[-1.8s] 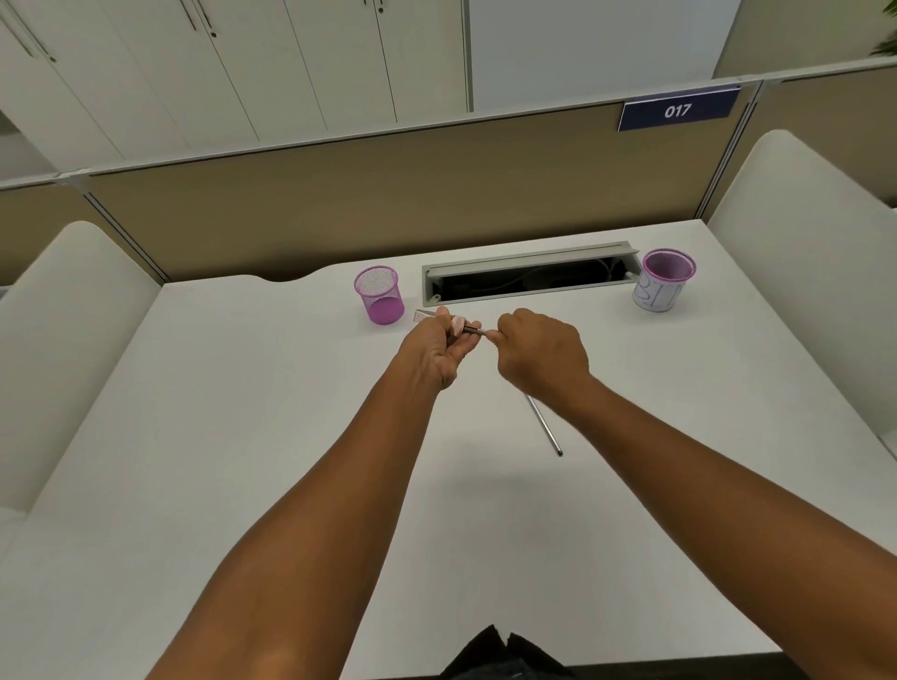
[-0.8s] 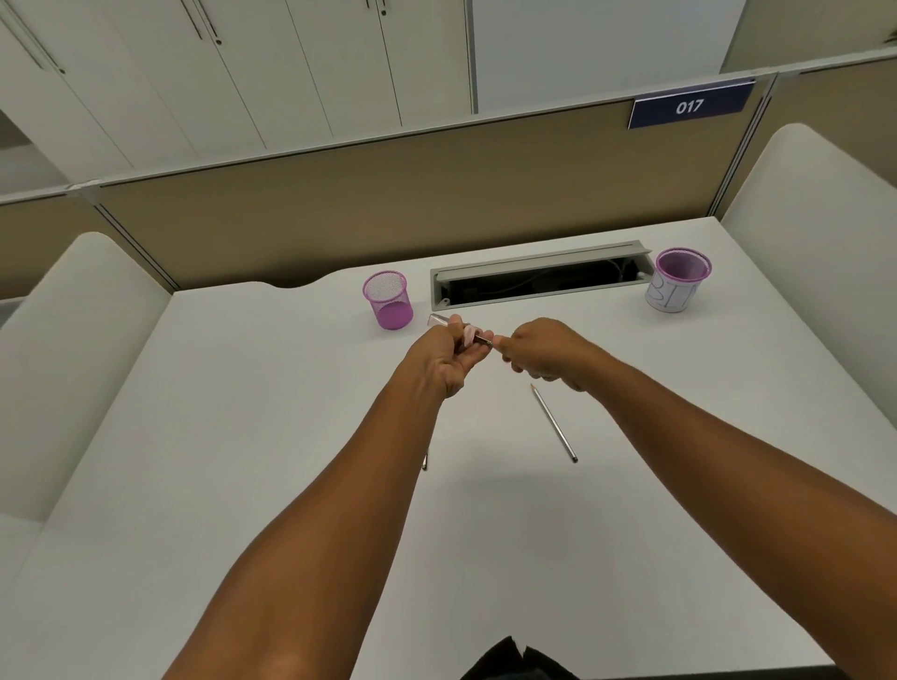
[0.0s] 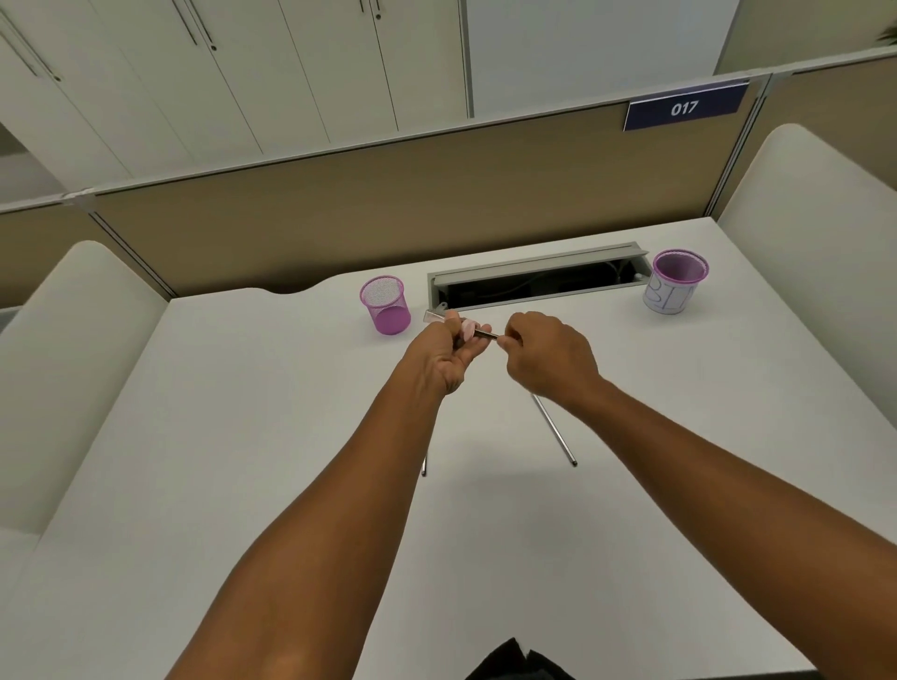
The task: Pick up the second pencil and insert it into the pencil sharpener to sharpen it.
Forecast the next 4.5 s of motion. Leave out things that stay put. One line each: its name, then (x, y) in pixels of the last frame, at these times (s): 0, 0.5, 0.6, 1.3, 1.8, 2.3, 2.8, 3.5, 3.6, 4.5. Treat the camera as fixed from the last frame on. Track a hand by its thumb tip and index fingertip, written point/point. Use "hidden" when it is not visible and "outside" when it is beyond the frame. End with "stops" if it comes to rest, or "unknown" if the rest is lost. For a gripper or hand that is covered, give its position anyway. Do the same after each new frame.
right hand: (504, 332)/(515, 342) (512, 325)/(513, 357) (497, 330)/(516, 350) (513, 337)/(509, 369) (508, 346)/(518, 362) (505, 336)/(512, 364) (519, 336)/(526, 352) (518, 332)/(516, 357) (521, 339)/(508, 364) (504, 340)/(506, 371)

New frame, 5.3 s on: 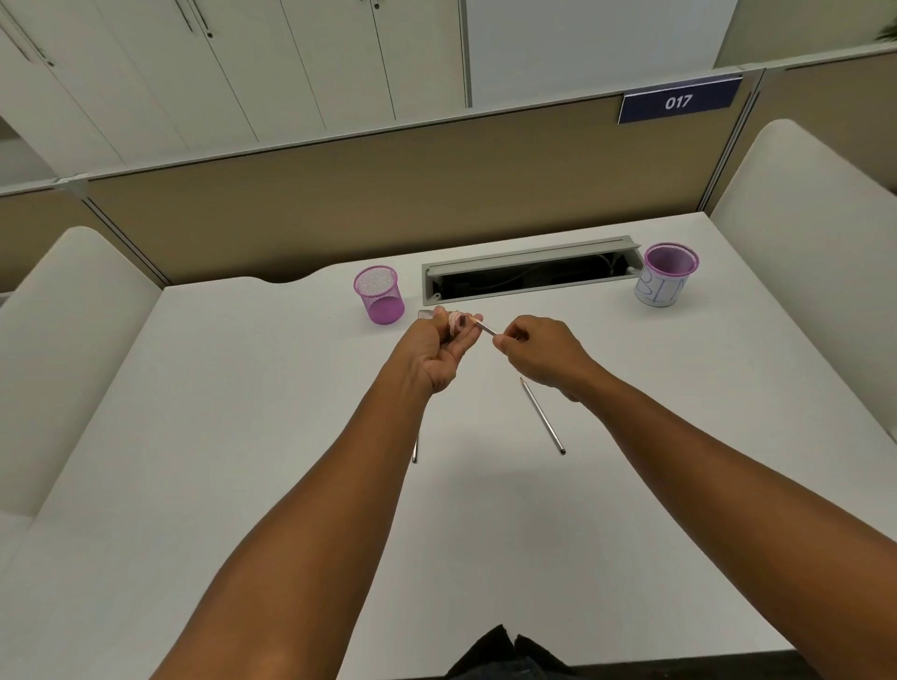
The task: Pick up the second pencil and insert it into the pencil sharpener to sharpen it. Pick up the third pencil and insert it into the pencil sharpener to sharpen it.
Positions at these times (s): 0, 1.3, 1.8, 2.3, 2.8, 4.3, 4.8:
pink and clear pencil sharpener: (446, 320) (419, 386) (417, 383) (388, 383) (373, 388) (402, 354) (422, 334)
silver and black pencil: (491, 332) (502, 421) (504, 422) (508, 432) stops
silver and black pencil: (416, 449) (416, 449) (416, 449) (416, 449) (416, 416) (454, 362) (467, 351)
left hand: (451, 313)/(459, 314) (424, 384)/(431, 385) (418, 378)/(425, 377) (388, 378)/(394, 378) (375, 383)/(381, 382) (407, 348)/(414, 349) (427, 327)/(438, 334)
right hand: (498, 334)/(505, 344) (506, 420)/(506, 420) (499, 413)/(504, 412) (426, 412)/(440, 412) (410, 426)/(423, 424) (463, 363)/(474, 363) (475, 343)/(479, 369)

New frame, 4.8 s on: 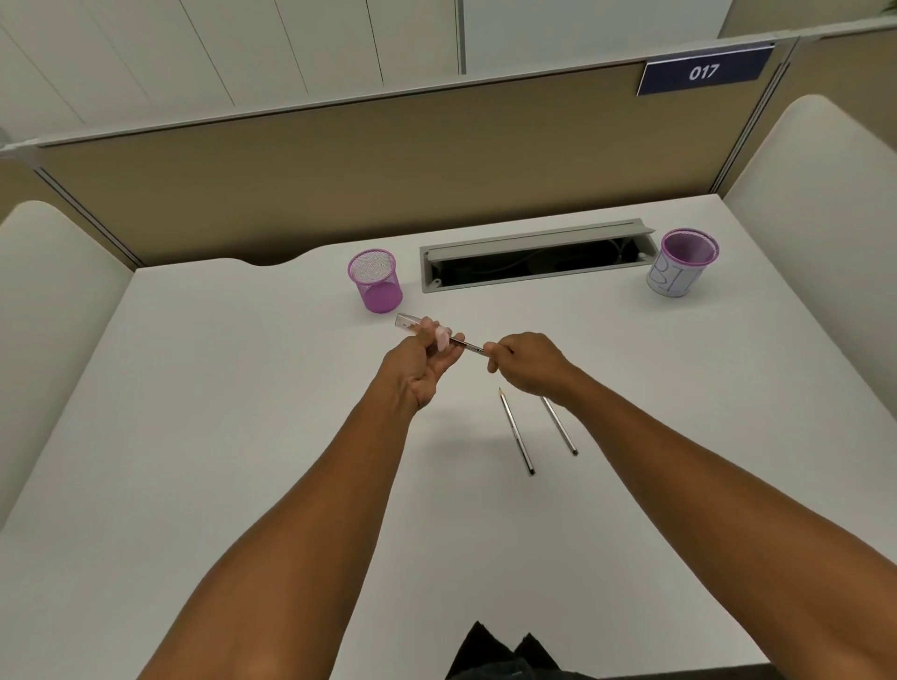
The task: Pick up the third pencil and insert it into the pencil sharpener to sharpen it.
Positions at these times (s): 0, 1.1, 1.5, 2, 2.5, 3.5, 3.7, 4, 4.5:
pink and clear pencil sharpener: (429, 331) (449, 302) (450, 300) (455, 294) (448, 297) (446, 304) (452, 305) (460, 309) (463, 319)
silver and black pencil: (479, 351) (500, 318) (504, 313) (516, 317) (507, 316) (495, 328) (504, 324) (515, 336) (519, 345)
left hand: (435, 324)/(447, 331) (463, 298)/(463, 297) (467, 298)/(461, 294) (467, 291)/(463, 288) (461, 293)/(458, 291) (461, 299)/(458, 299) (467, 300)/(464, 298) (468, 304)/(478, 308) (471, 312)/(484, 315)
right hand: (489, 342)/(492, 369) (518, 317)/(534, 335) (514, 303)/(528, 313) (525, 303)/(523, 331) (525, 309)/(540, 330) (502, 318)/(517, 336) (518, 313)/(528, 331) (524, 329)/(517, 356) (531, 332)/(528, 359)

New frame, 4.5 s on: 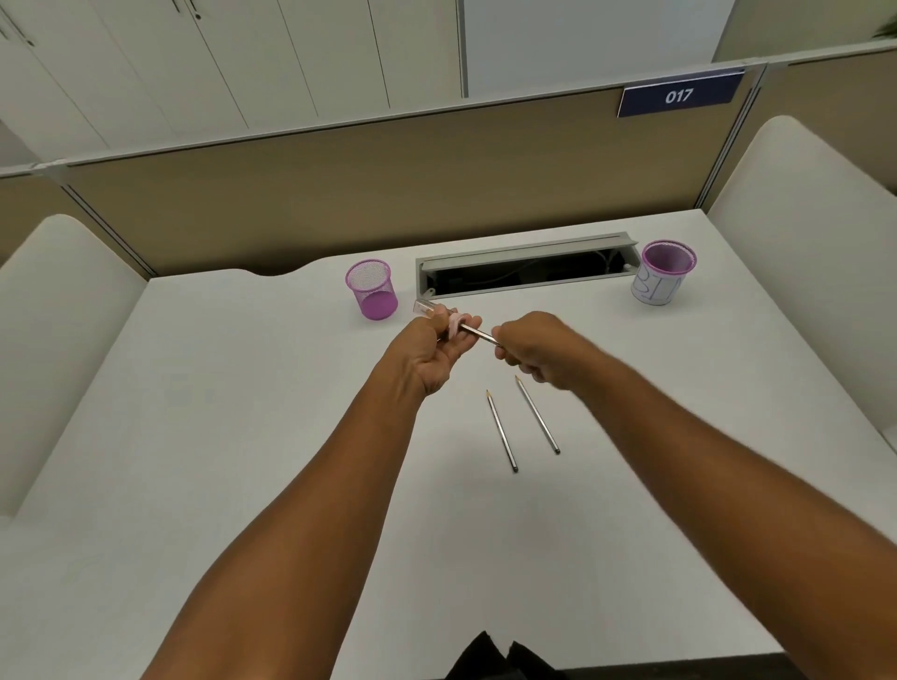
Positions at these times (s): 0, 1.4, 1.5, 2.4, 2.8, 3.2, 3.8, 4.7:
pink and clear pencil sharpener: (444, 318) (449, 322) (447, 326) (447, 334) (454, 326) (440, 331) (435, 341) (410, 403)
silver and black pencil: (488, 338) (505, 364) (476, 344) (484, 347) (495, 352) (491, 352) (489, 357) (470, 426)
left hand: (451, 312)/(464, 316) (453, 320)/(469, 326) (451, 324)/(467, 329) (454, 331)/(465, 336) (463, 324)/(476, 330) (446, 326)/(457, 328) (439, 335)/(450, 338) (415, 395)/(419, 401)
right hand: (505, 330)/(502, 354) (496, 343)/(488, 370) (482, 345)/(494, 366) (498, 350)/(502, 349) (504, 345)/(499, 365) (509, 346)/(504, 368) (498, 360)/(501, 376) (474, 428)/(473, 426)

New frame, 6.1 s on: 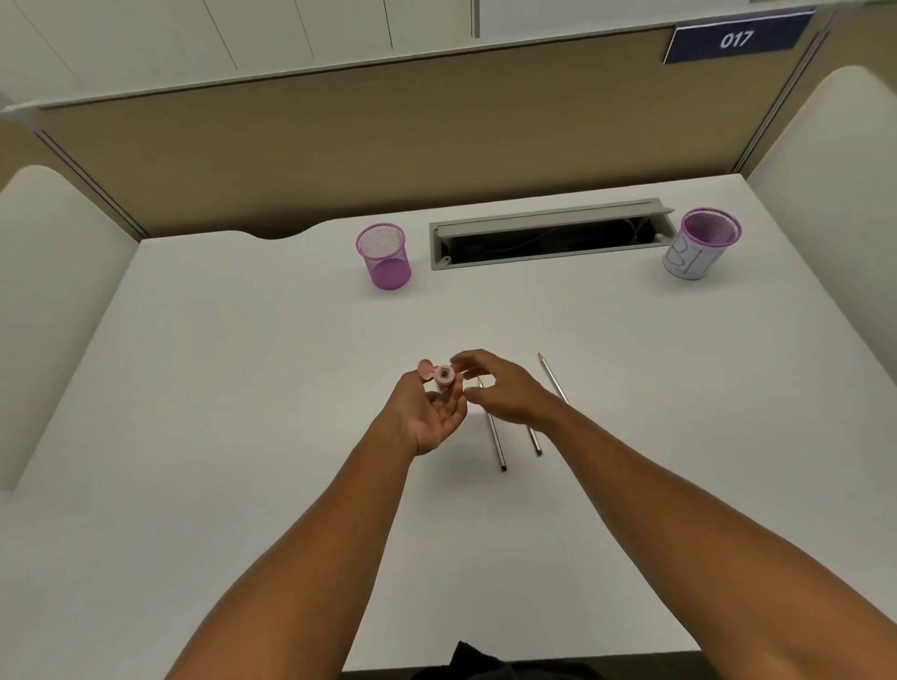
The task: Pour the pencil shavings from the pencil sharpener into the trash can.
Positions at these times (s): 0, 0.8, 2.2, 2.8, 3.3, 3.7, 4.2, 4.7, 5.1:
pink and clear pencil sharpener: (443, 376) (472, 349) (606, 311) (684, 274) (741, 221) (742, 214) (738, 213) stops
left hand: (446, 378)/(461, 382) (484, 356)/(499, 352) (624, 301)/(617, 295) (706, 267)/(671, 267) (761, 209)/(710, 237) (759, 198)/(713, 225) (757, 183)/(726, 206) (745, 180)/(724, 202) (722, 190)/(700, 197)
right hand: (468, 392)/(453, 362) (468, 339)/(472, 343) (625, 288)/(586, 325) (704, 247)/(656, 294) (734, 237)/(715, 261) (739, 229)/(721, 214) (757, 215)/(743, 202) (747, 213)/(743, 213) (744, 222)/(744, 208)

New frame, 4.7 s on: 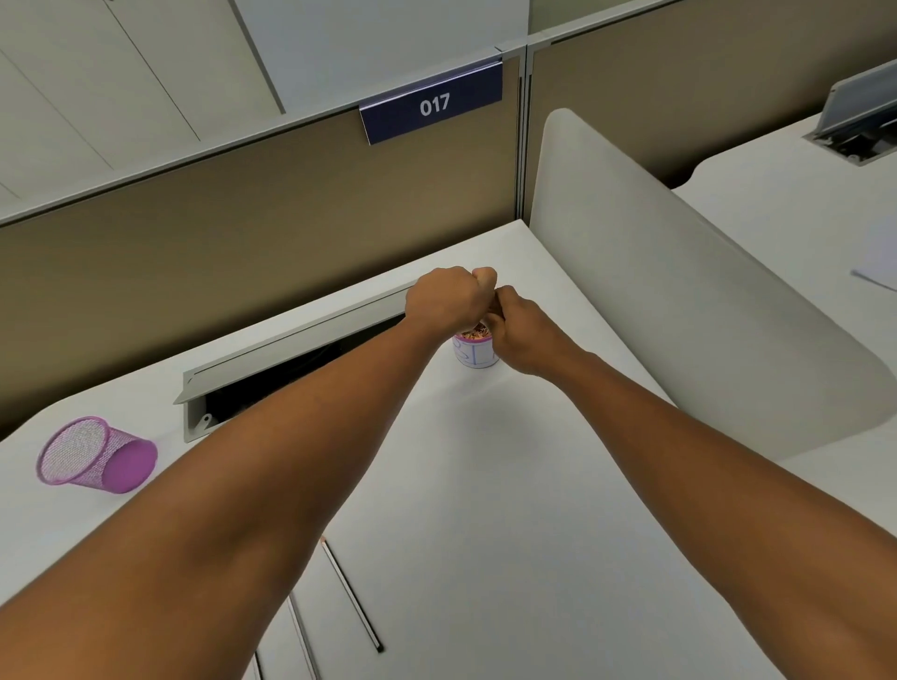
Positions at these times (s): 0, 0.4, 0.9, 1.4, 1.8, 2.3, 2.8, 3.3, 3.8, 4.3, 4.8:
pink and clear pencil sharpener: (478, 311) (484, 303) (489, 304) (486, 294) (484, 289) (488, 280) (491, 284) (488, 293) (480, 309) (448, 341) (354, 408)
left hand: (473, 275)/(462, 303) (460, 285)/(451, 290) (468, 298)/(447, 320) (474, 319)/(450, 310) (477, 323)/(452, 304) (474, 318)/(452, 302) (477, 290)/(468, 314) (466, 283)/(462, 311) (454, 301)/(459, 305) (429, 338)/(433, 331) (331, 404)/(343, 382)
right hand: (485, 314)/(488, 307) (494, 315)/(495, 294) (494, 305)/(495, 286) (487, 294)/(492, 271) (491, 285)/(496, 265) (495, 278)/(506, 260) (501, 282)/(515, 264) (506, 290)/(520, 276) (507, 315)/(514, 302) (473, 349)/(475, 337) (382, 413)/(382, 409)

